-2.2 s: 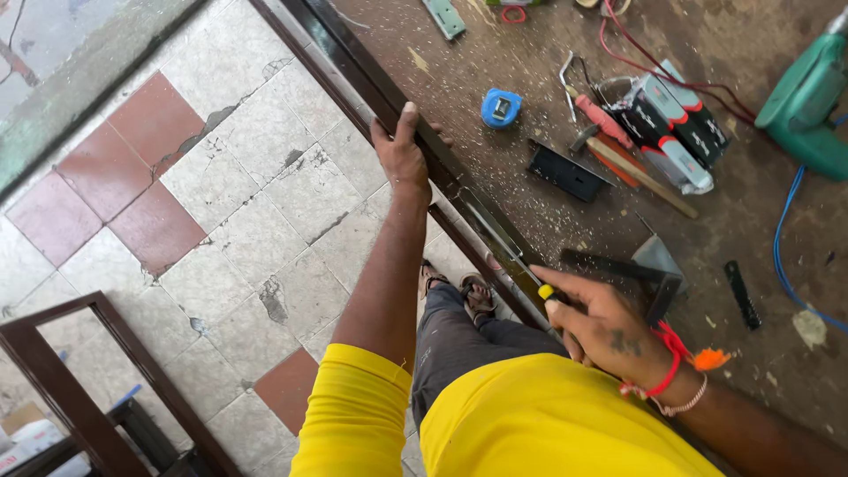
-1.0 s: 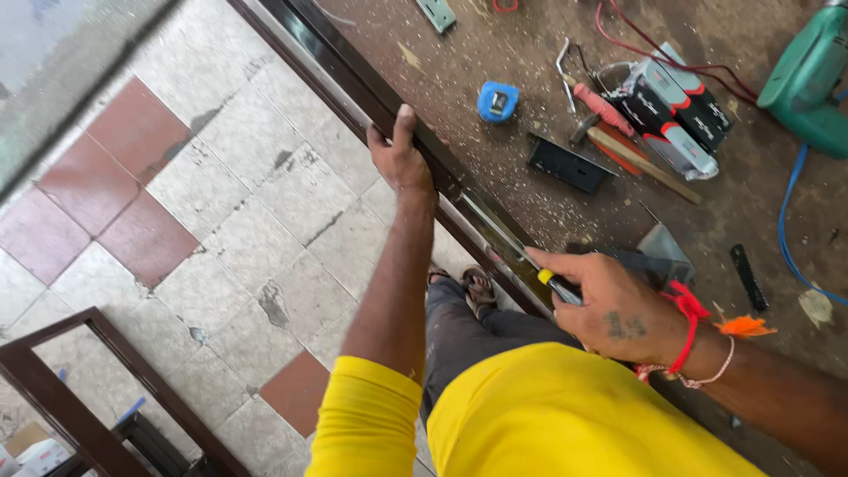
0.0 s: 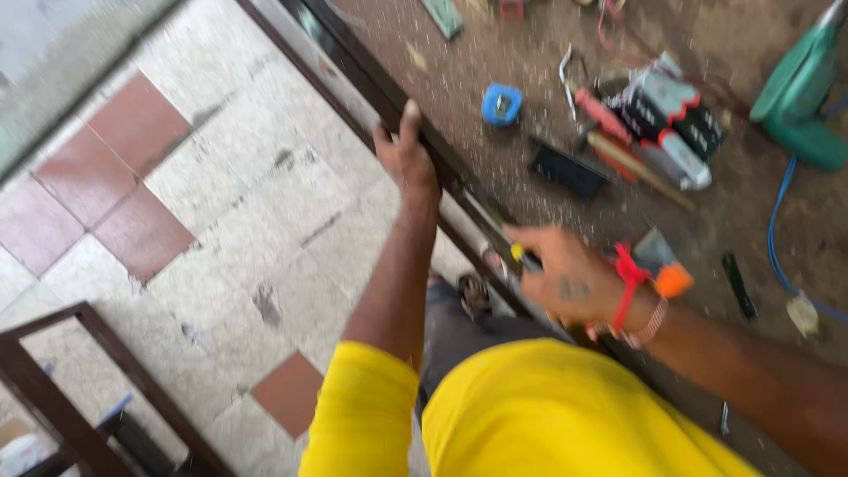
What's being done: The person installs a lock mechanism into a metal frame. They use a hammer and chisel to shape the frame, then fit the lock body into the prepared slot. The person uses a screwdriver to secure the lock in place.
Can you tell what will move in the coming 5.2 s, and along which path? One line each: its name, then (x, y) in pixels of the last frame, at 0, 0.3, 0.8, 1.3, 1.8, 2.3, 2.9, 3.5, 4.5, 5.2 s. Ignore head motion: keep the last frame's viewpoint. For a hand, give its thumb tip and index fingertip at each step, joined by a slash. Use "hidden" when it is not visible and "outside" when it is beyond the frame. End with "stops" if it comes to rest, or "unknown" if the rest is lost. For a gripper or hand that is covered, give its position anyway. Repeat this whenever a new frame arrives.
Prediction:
metal file with yellow and black handle: (517, 250) (512, 253) (517, 245) (541, 270) (537, 267) (519, 267) (540, 271) (542, 271) (519, 251) (534, 268)
right hand: (535, 287)/(504, 237) (539, 280)/(509, 231) (539, 283)/(512, 236) (537, 284)/(511, 235) (547, 293)/(519, 242) (521, 279)/(508, 231) (546, 278)/(521, 237) (535, 280)/(515, 246) (536, 281)/(521, 241) (532, 286)/(514, 250)

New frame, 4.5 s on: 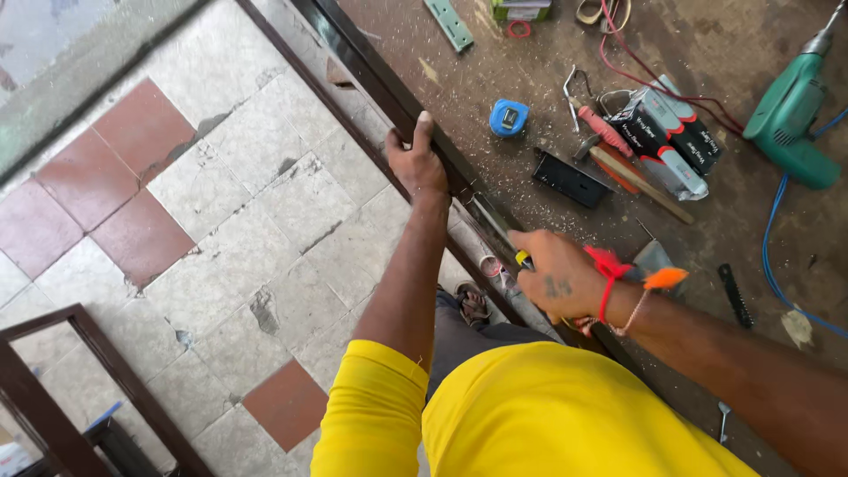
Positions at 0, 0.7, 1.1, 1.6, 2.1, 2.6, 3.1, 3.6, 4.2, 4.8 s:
metal file with yellow and black handle: (521, 256) (535, 271) (542, 275) (540, 271) (516, 257) (531, 266) (553, 281) (529, 272) (539, 274) (559, 302)
right hand: (537, 283)/(522, 246) (535, 287)/(515, 254) (541, 289)/(523, 253) (537, 277)/(518, 236) (533, 283)/(515, 246) (536, 284)/(520, 251) (545, 288)/(522, 249) (532, 282)/(514, 236) (545, 292)/(525, 253) (556, 324)/(533, 274)

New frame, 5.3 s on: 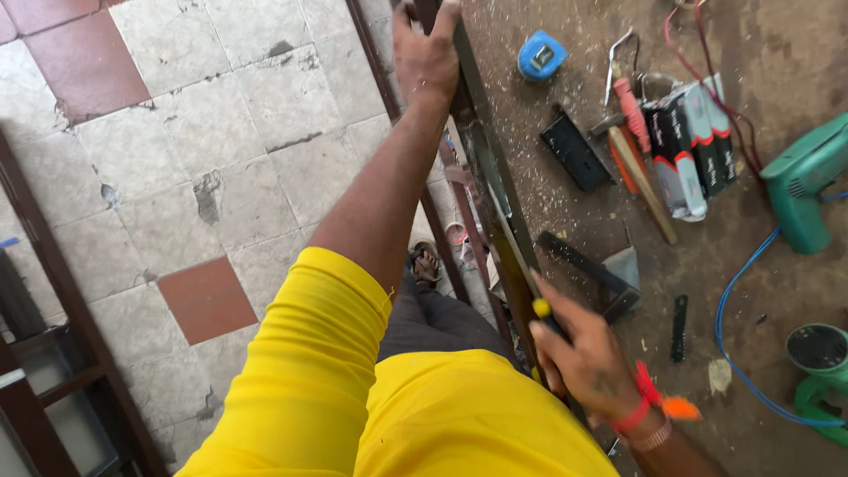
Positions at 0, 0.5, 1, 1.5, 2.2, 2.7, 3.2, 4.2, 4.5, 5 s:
metal file with yellow and black handle: (539, 305) (519, 265) (534, 296) (536, 294) (550, 322) (524, 275) (559, 308) (502, 234) (514, 229) (548, 216)
left hand: (448, 5)/(416, 7) (445, 19)/(415, 27) (442, 12)/outside (441, 8)/outside (437, 9)/outside (438, 9)/outside (439, 7)/outside (447, 12)/outside stops
right hand: (529, 320)/(523, 267) (524, 309)/(520, 255) (524, 312)/(518, 258) (527, 322)/(519, 265) (531, 322)/(523, 268) (524, 309)/(517, 251) (550, 325)/(549, 266) (506, 269)/(506, 221) (519, 259)/(509, 211) (556, 257)/(544, 216)

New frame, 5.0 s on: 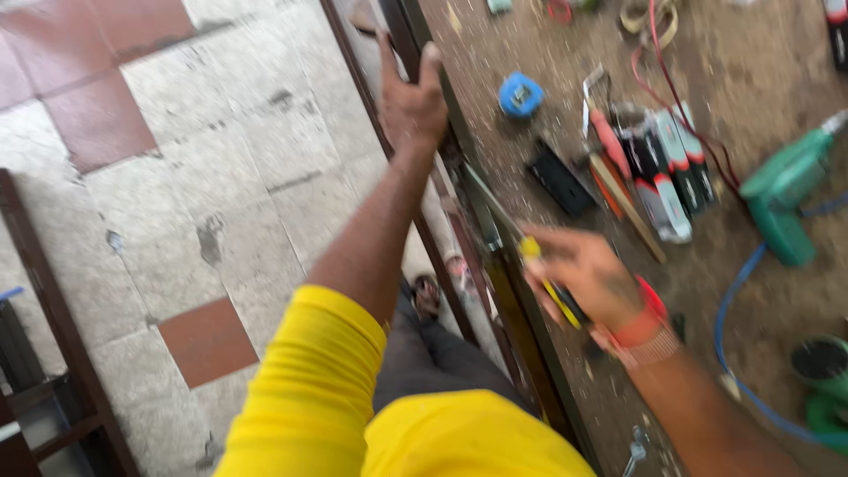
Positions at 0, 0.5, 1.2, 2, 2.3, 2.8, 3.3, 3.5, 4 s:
metal file with yellow and black handle: (529, 246) (528, 278) (533, 274) (527, 252) (520, 243) (519, 241) (520, 226) (545, 250) (527, 239)
left hand: (435, 58)/(378, 37) (429, 58)/(375, 40) (440, 63)/(387, 42) (439, 66)/(390, 57) (438, 68)/(389, 59) (433, 68)/(389, 64) (439, 74)/(394, 67) stops
right hand: (538, 285)/(525, 246) (528, 295)/(520, 257) (525, 280)/(516, 243) (533, 261)/(518, 255) (527, 259)/(513, 246) (524, 250)/(514, 230) (529, 243)/(520, 227) (536, 241)/(526, 229) (550, 261)/(533, 238)

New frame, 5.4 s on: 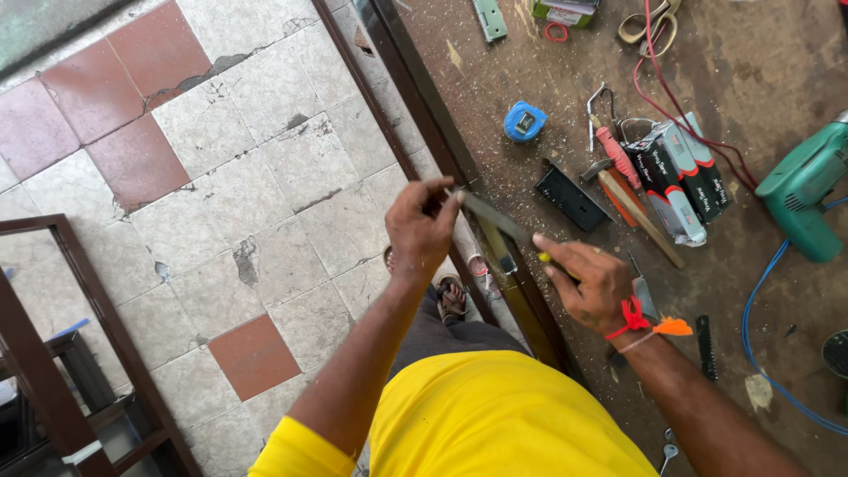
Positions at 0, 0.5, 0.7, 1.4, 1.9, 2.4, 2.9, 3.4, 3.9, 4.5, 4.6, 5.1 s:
metal file with yellow and black handle: (538, 252) (561, 272) (555, 317) (532, 288) (529, 276) (536, 278) (519, 272) (526, 242) (525, 166) (478, 97) (453, 100) (463, 108)
left hand: (459, 195)/(452, 185) (473, 220)/(449, 202) (511, 254)/(516, 263) (497, 241)/(517, 250) (500, 240)/(519, 250) (496, 235)/(516, 257) (494, 235)/(510, 253) (492, 227)/(511, 243) (483, 211)/(448, 186) (491, 205)/(405, 157) (495, 206)/(406, 157) (493, 215)/(404, 159)
right hand: (547, 269)/(535, 236) (560, 306)/(554, 253) (562, 322)/(546, 284) (535, 319)/(527, 270) (528, 309)/(513, 262) (529, 299)/(516, 255) (527, 301)/(513, 257) (544, 288)/(526, 239) (561, 145)/(545, 157) (525, 48)/(489, 95) (514, 42)/(484, 91) (491, 38)/(476, 97)

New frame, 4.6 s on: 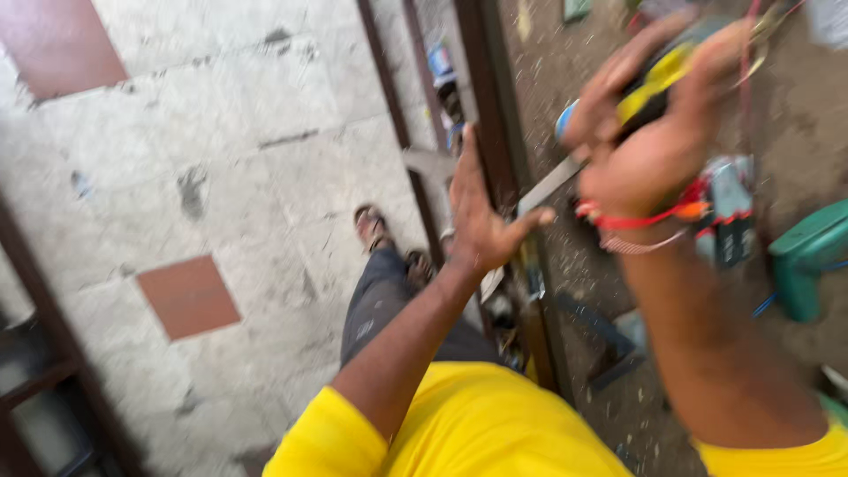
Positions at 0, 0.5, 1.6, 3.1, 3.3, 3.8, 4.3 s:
metal file with yellow and black handle: (613, 125) (627, 141) (570, 131) (626, 142) (625, 152) (634, 173) (616, 176)
left hand: (562, 226)/(468, 138) (558, 238)/(466, 141) (487, 104)/(497, 115) (479, 107)/(491, 107) (479, 104)/(485, 98) (478, 106)/(492, 107) (477, 106)/(491, 110)
right hand: (770, 97)/(654, 124) (749, 85)/(636, 124) (627, 73)/(569, 115) (653, 157)/(580, 165) (658, 152)/(579, 163) (740, 151)/(625, 155) (718, 157)/(608, 156)

